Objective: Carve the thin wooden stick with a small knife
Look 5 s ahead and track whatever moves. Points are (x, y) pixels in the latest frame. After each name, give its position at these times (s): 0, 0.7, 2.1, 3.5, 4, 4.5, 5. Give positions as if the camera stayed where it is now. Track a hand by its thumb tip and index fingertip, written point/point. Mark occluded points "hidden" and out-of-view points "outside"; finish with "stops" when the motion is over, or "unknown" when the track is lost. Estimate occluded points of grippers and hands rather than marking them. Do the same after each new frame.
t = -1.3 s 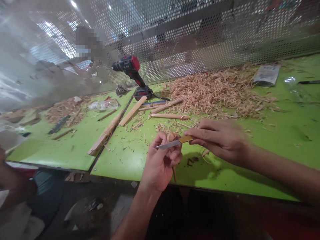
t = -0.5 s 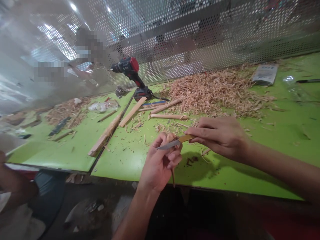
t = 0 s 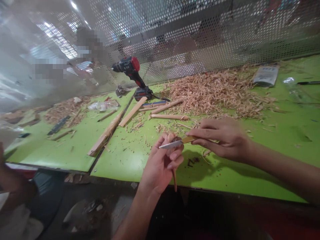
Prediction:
small knife with yellow-brown handle: (183, 141) (182, 143) (185, 143) (184, 143) (184, 142) (184, 141) (202, 106)
thin carved wooden stick: (174, 169) (173, 170) (172, 174) (174, 176) (174, 178) (174, 177) (170, 181)
left hand: (173, 136)/(169, 143) (174, 136)/(166, 146) (176, 140)/(172, 146) (176, 139)/(171, 146) (175, 138)/(171, 141) (175, 139)/(172, 141) (169, 141)/(170, 146)
right hand: (194, 139)/(187, 136) (194, 141)/(181, 135) (196, 139)/(187, 134) (195, 137)/(191, 134) (195, 137)/(191, 132) (195, 137)/(191, 132) (210, 109)/(206, 108)

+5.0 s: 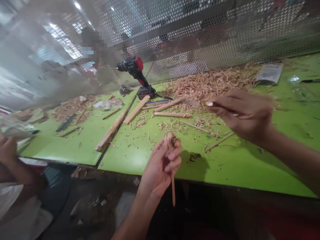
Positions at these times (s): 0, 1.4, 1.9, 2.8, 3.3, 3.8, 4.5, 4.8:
small knife with yellow-brown handle: (203, 104) (186, 137) (195, 117) (185, 140) (190, 129) (190, 136) (190, 146) (195, 124)
thin carved wooden stick: (173, 173) (178, 174) (177, 175) (178, 182) (190, 176) (194, 149) (187, 143) (195, 131)
left hand: (172, 137)/(173, 141) (179, 134)/(178, 134) (172, 136)/(176, 136) (177, 135)/(176, 137) (175, 133)/(177, 136) (171, 131)/(167, 130) (178, 134)/(176, 126) (180, 122)/(176, 115)
right hand: (211, 106)/(207, 105) (194, 135)/(189, 129) (200, 120)/(198, 121) (192, 139)/(188, 135) (192, 132)/(189, 132) unknown

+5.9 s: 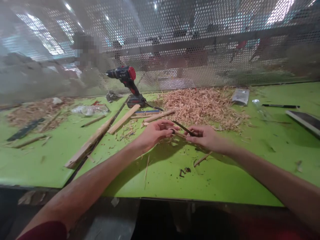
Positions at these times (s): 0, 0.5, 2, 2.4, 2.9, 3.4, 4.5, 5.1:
small knife with yellow-brown handle: (189, 132) (187, 136) (190, 118) (192, 121) (196, 120) stops
thin carved wooden stick: (186, 138) (185, 138) (181, 123) (181, 125) (184, 128) stops
left hand: (174, 132)/(174, 126) (173, 138)/(174, 132) (166, 123)/(165, 118) (167, 127)/(168, 120) (171, 132)/(170, 128) (169, 130)/(171, 127) (169, 132)/(166, 128) (170, 132)/(169, 127)
right hand: (182, 139)/(186, 142) (184, 142)/(183, 144) (184, 124)/(187, 127) (183, 128)/(189, 131) (186, 129)/(191, 129) stops

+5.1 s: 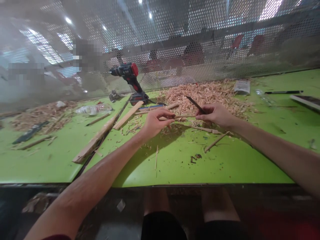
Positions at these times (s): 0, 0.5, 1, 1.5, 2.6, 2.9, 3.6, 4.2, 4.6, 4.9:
small knife with yellow-brown handle: (201, 109) (199, 110) (198, 111) (201, 108) (205, 100) (203, 105) (194, 101) (188, 110) (189, 109) (203, 93)
thin carved wooden stick: (189, 117) (189, 116) (187, 114) (186, 114) (186, 115) (183, 111) (181, 121) (173, 120) (173, 118) (175, 121)
left hand: (177, 121)/(174, 117) (173, 118)/(173, 112) (174, 117)/(173, 109) (175, 116)/(173, 114) (171, 117)/(168, 118) (167, 113)/(166, 115) (186, 121)/(188, 123) (180, 115)/(183, 113) (180, 116)/(183, 114) (181, 118)/(186, 116)
right hand: (192, 119)/(197, 119) (193, 118)/(196, 119) (192, 116)/(197, 120) (193, 111)/(202, 117) (200, 106)/(202, 109) (200, 113)/(199, 111) (192, 109)/(191, 113) (193, 112)/(185, 107) (194, 111)/(187, 108) (204, 99)/(197, 98)

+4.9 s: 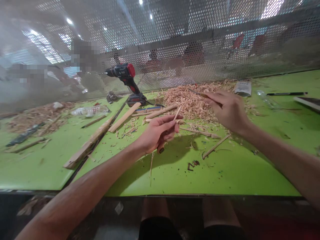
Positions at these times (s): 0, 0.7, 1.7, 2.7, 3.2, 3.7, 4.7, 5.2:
small knife with yellow-brown handle: (202, 95) (184, 114) (196, 100) (194, 103) (188, 109) (183, 115) (195, 102) (188, 110)
left hand: (178, 122)/(183, 119) (175, 119)/(179, 125) (174, 121)/(183, 119) (174, 120)/(183, 120) (175, 120)/(182, 124) stops
right hand: (203, 101)/(196, 100) (190, 117)/(182, 114) (200, 105)/(191, 104) (198, 106)/(191, 103) (194, 111)/(188, 108) (190, 117)/(184, 112) (200, 106)/(193, 104) (194, 113)/(187, 109)

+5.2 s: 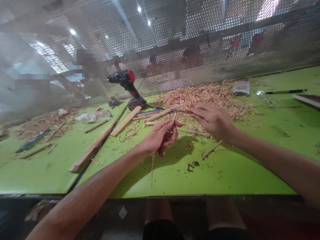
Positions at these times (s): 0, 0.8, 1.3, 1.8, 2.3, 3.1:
small knife with yellow-brown handle: (186, 111) (190, 106) (185, 113) (187, 110) (186, 112) (184, 114)
right hand: (192, 115)/(185, 111) (196, 109)/(189, 106) (191, 115)/(185, 111) (193, 113)/(187, 109) (192, 114)/(185, 111) (191, 115)/(184, 112)

